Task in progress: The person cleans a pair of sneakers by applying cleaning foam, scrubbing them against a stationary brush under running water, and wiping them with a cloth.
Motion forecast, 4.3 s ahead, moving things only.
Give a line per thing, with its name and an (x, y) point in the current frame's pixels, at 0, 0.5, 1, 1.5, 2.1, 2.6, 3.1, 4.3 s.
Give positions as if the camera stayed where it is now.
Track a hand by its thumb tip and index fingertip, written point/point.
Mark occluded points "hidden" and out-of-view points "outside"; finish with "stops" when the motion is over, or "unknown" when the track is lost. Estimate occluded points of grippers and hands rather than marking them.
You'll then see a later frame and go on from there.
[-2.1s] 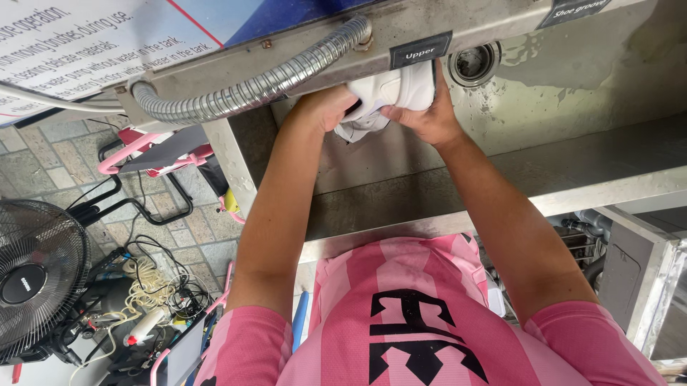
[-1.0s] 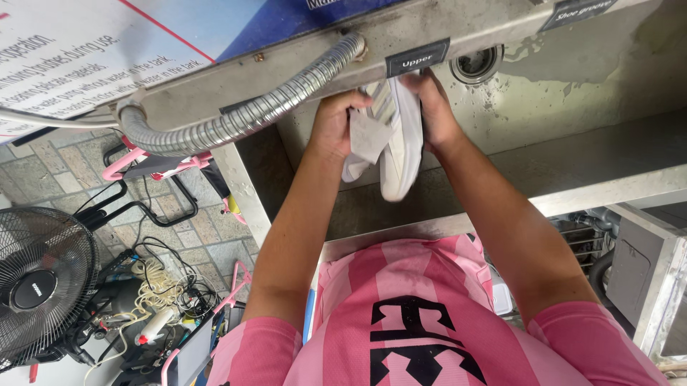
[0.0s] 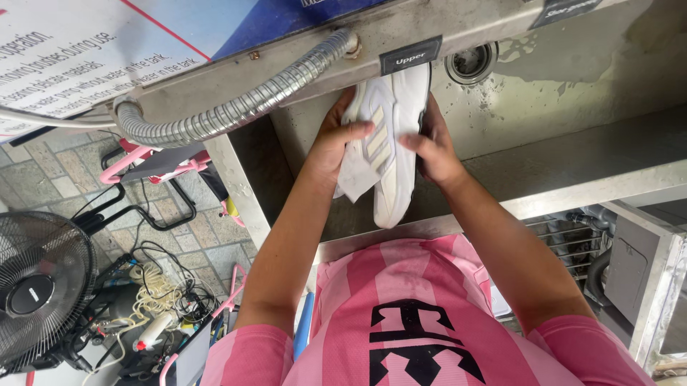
white and lavender sneaker: (386, 142) (460, 150) (501, 156) (506, 160) (425, 149) (372, 112) (391, 131) (638, 299)
left hand: (366, 132)/(370, 86) (389, 238)/(402, 189) (443, 229)/(408, 188) (452, 186)/(428, 163) (396, 165)/(399, 133) (345, 113)/(345, 88) (353, 156)/(348, 105) (598, 331)/(591, 310)
right hand: (405, 141)/(408, 84) (471, 171)/(469, 118) (526, 155)/(492, 110) (526, 172)/(498, 121) (447, 140)/(424, 112) (396, 81)/(380, 57) (424, 123)/(395, 87) (607, 324)/(568, 267)

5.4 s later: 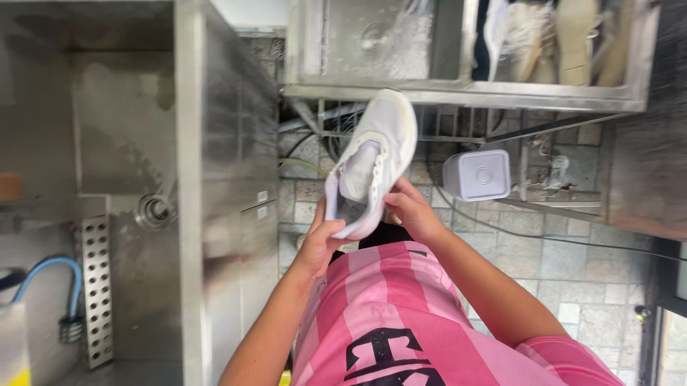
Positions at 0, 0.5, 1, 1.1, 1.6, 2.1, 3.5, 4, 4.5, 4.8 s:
white and lavender sneaker: (371, 163) (433, 108) (501, 114) (523, 119) (617, 104) (605, 95) (661, 62) stops
left hand: (340, 221)/(337, 186) (470, 143)/(442, 125) (452, 121)/(443, 110) (431, 112)/(425, 100) (430, 81)/(425, 71) (467, 81)/(458, 72) (390, 27)/(389, 24) (391, 3)/(398, 15) (375, 16)/(383, 29) (354, 33)/(360, 39)
right hand: (391, 195)/(379, 175) (469, 138)/(484, 107) (543, 133)/(553, 112) (560, 136)/(569, 119) (655, 111)/(660, 98) (670, 98)/(670, 87) (640, 65)/(674, 40) (491, 71)/(492, 60) (419, 16)/(411, 15) outside/(388, 6)

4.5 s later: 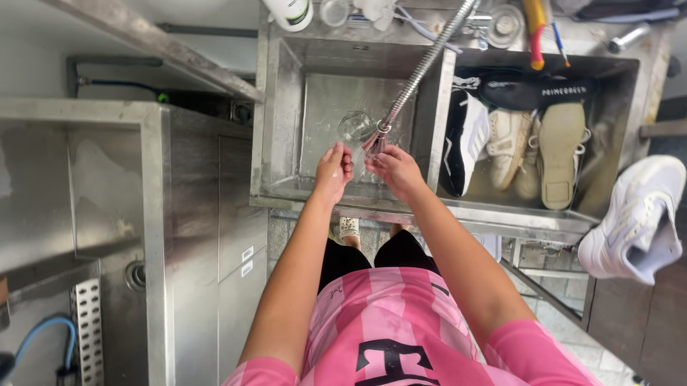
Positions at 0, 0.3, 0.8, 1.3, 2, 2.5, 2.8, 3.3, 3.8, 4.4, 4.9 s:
flexible chrome spray faucet: (384, 124) (384, 124) (384, 124) (384, 124) (384, 124) (387, 121) (394, 118) (407, 98) (408, 112) stops
left hand: (339, 144)/(347, 155) (314, 165)/(321, 169) (345, 152)/(350, 148) (368, 127)/(373, 130) (357, 151)/(360, 149) (380, 124)/(385, 118) (420, 100)/(404, 123) (441, 82)/(421, 105) (318, 144)/(315, 139) (306, 173)/(299, 162) (305, 171)/(298, 165)
right hand: (379, 153)/(373, 149) (360, 118)/(356, 126) (372, 137)/(368, 145) (432, 132)/(437, 123) (488, 31)/(491, 22) (493, 65)/(499, 43) (495, 159)/(496, 144) (510, 193)/(510, 179) (414, 162)/(414, 153) (353, 141)/(352, 122) (354, 136)/(353, 126)

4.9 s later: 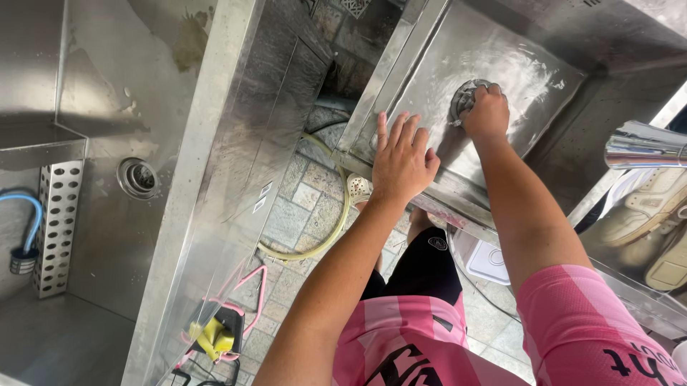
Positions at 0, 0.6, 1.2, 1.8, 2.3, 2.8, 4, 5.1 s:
round metal drain stopper: (471, 101) (494, 122) (492, 134) (483, 149) (483, 149) (470, 146) (487, 139) (582, 112)
left hand: (428, 149)/(421, 136) (431, 150)/(421, 139) (432, 150)/(423, 140) (431, 150)/(423, 140) (431, 149)/(421, 145) (433, 149)/(423, 147) (433, 150)/(421, 150) (433, 156)/(419, 160)
right hand: (470, 111)/(476, 99) (484, 131)/(499, 115) (481, 138)/(494, 123) (482, 131)/(490, 126) (471, 128)/(478, 128) (453, 153)/(480, 121) (477, 142)/(496, 122) outside

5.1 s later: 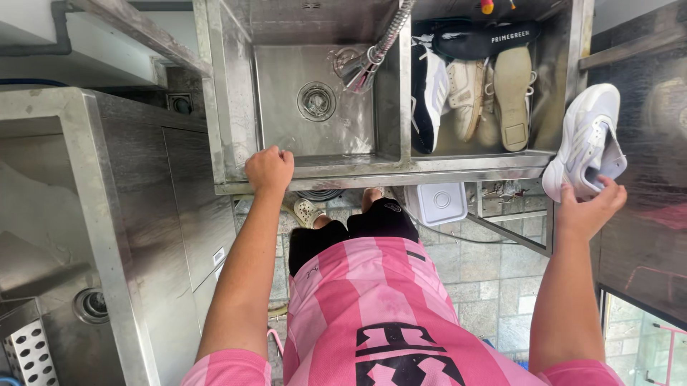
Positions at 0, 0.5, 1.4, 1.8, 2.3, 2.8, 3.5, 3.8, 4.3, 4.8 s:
white and lavender sneaker: (585, 143) (433, 137) (296, 95) stops
white sneaker with black sole: (428, 96) (428, 96) (428, 96) (430, 89) (429, 79) (495, 48) (524, 46) (528, 72) (431, 110) (284, 212)
left hand: (283, 151)/(278, 160) (286, 156)/(282, 154) (273, 314)/(270, 313) (301, 235)/(297, 232) (326, 252)/(320, 251) (450, 137)/(435, 124) (499, 94)/(496, 32) (485, 95)/(502, 43) (396, 119)/(425, 113) (273, 245)/(291, 216)
right hand: (563, 189)/(592, 181) (460, 177)/(473, 167) (320, 137)/(318, 125) (416, 125)/(428, 118) (420, 113)/(434, 110) (522, 78)/(511, 74) (650, 26)/(597, 13) (577, 57)/(566, 37) (454, 145)/(455, 132) (303, 249)/(281, 208)

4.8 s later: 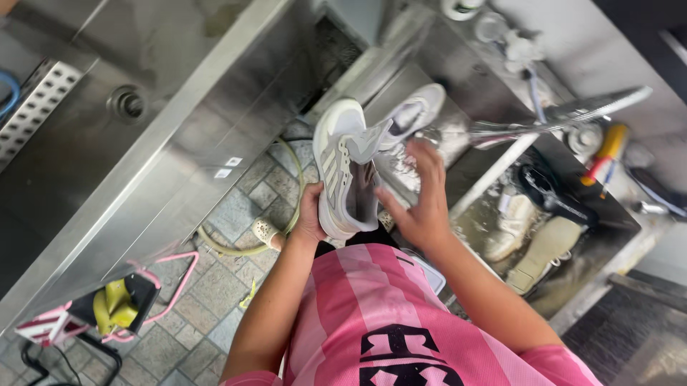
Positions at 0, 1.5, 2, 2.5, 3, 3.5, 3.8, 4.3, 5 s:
white sneaker with black sole: (347, 168) outside outside outside outside outside outside outside outside
left hand: (321, 181)/(348, 176) outside outside outside outside outside outside outside outside
right hand: (373, 191)/(403, 149) outside outside outside outside outside outside outside outside

